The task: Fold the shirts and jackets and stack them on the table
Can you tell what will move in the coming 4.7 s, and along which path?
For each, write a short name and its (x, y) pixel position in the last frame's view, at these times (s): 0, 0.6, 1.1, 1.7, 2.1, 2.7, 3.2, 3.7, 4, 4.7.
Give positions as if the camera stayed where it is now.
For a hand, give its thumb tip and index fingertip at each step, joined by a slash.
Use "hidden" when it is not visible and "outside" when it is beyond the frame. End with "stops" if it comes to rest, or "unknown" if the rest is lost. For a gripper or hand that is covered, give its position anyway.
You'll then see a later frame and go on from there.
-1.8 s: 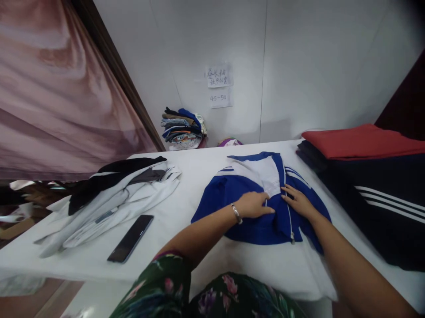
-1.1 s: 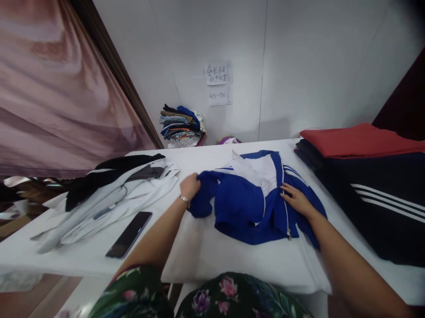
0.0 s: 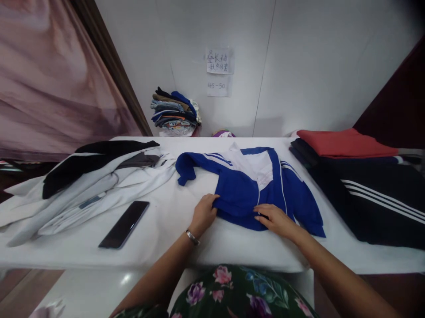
blue and white track jacket: (254, 189) (248, 192) (247, 192) (250, 191) (249, 191) (250, 195) (246, 193) (246, 193) (246, 191) (240, 190)
left hand: (211, 209)/(220, 197) (198, 229)/(209, 216) (206, 166)/(207, 166) (190, 162)/(192, 161) (184, 162)/(185, 160) (207, 167)/(205, 162) (234, 209)/(237, 199) (234, 211)/(238, 202) (233, 212)/(237, 202) (232, 205)/(235, 200)
right hand: (255, 219)/(250, 213) (252, 233)/(244, 231) (230, 192)/(229, 180) (230, 172)/(232, 165) (229, 166)/(233, 161) (233, 183)/(234, 175) (276, 185)/(279, 186) (280, 182)/(279, 182) (269, 167)/(267, 167) (259, 214)/(257, 200)

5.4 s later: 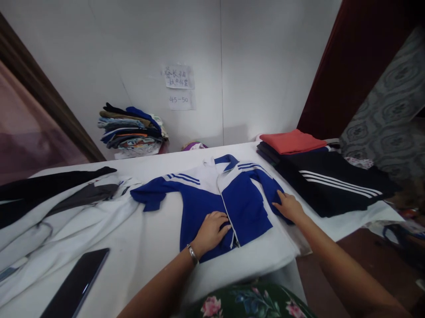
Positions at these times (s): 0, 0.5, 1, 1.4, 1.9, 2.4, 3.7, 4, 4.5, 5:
blue and white track jacket: (223, 201) (223, 197) (223, 201) (224, 204) (228, 199) (232, 196) (236, 200) (234, 198) stops
left hand: (230, 225)/(232, 222) (245, 238)/(247, 228) (230, 174)/(228, 172) (233, 167)/(230, 168) (231, 167)/(225, 167) (253, 232)/(252, 226) (253, 239)/(256, 231) (258, 245)/(255, 229) (243, 226)/(243, 217) (231, 205)/(230, 198)
right hand: (276, 200)/(276, 190) (313, 144)/(309, 142) (258, 181)/(261, 188) (265, 168)/(264, 168) (271, 175)/(271, 173) (274, 217)/(273, 201) (294, 242)/(279, 219) (289, 246)/(279, 226) (259, 224)/(255, 211) (241, 176)/(237, 176)

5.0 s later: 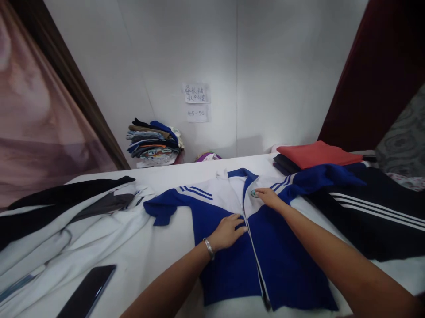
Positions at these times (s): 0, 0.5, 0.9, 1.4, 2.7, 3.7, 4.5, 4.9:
blue and white track jacket: (246, 219) (246, 220) (247, 222) (246, 222) (246, 223) (249, 230) (247, 227) (247, 225)
left hand: (246, 227)/(244, 218) (224, 175)/(223, 177) (228, 178)/(223, 176) (232, 184)/(232, 181) (230, 283)/(230, 255) outside/(224, 294) (224, 310)/(243, 286) (221, 308)/(234, 294)
right hand: (257, 192)/(253, 192) (241, 189)/(234, 185) (238, 187)/(234, 182) (237, 186)/(235, 181) (265, 252)/(258, 230) (292, 311)/(278, 284) (291, 298)/(275, 275) (301, 293)/(274, 275)

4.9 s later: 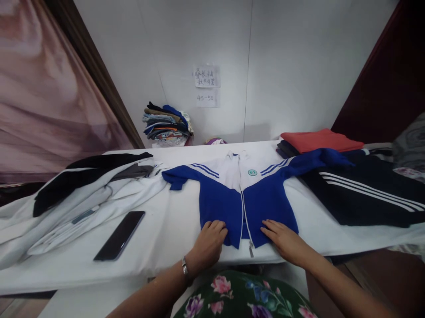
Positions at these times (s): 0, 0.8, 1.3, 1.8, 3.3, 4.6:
left hand: (217, 240)/(227, 235) (224, 230)/(225, 233) (229, 212)/(230, 208) (235, 162)/(240, 159) (239, 179)/(238, 171) (206, 191)/(205, 188)
right hand: (277, 239)/(259, 229) (272, 239)/(262, 235) (260, 231)/(252, 224) (241, 189)/(243, 180) (240, 189)/(242, 181) (240, 210)/(239, 198)

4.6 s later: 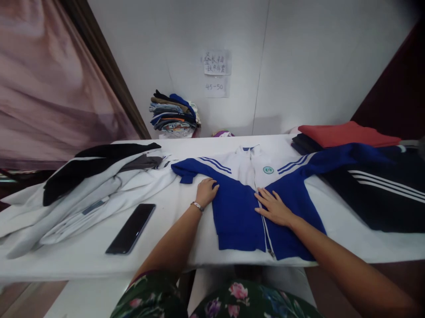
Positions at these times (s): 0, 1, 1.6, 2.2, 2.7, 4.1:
left hand: (218, 185)/(217, 182) (218, 186)/(217, 182) (218, 186)/(218, 182) (218, 186)/(218, 182) (219, 186)/(218, 182) (174, 168)/(174, 162)
right hand: (256, 207)/(254, 194) (260, 188)/(260, 191) (255, 164)/(256, 166) (253, 161)/(254, 163) (257, 184)/(254, 178) (266, 240)/(259, 219)

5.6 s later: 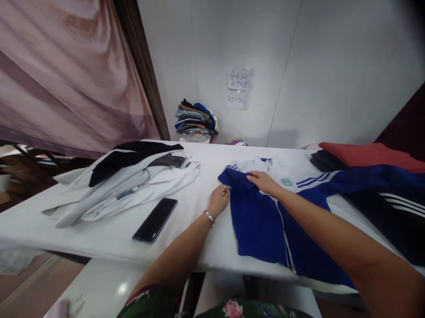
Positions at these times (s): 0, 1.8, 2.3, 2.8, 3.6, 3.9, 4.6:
blue and white track jacket: (278, 205) (297, 204) stops
left hand: (226, 192)/(232, 189) (253, 168)/(259, 171) (249, 157)/(255, 163) (260, 160)/(255, 155) (256, 172)/(250, 168) (263, 179)/(258, 171) (273, 205)/(267, 193)
right hand: (248, 177)/(243, 174) (282, 205)/(265, 194) (275, 233)/(261, 215) (267, 245)/(259, 238) (279, 247)/(263, 222) (276, 257)/(262, 240) (294, 234)/(285, 215)

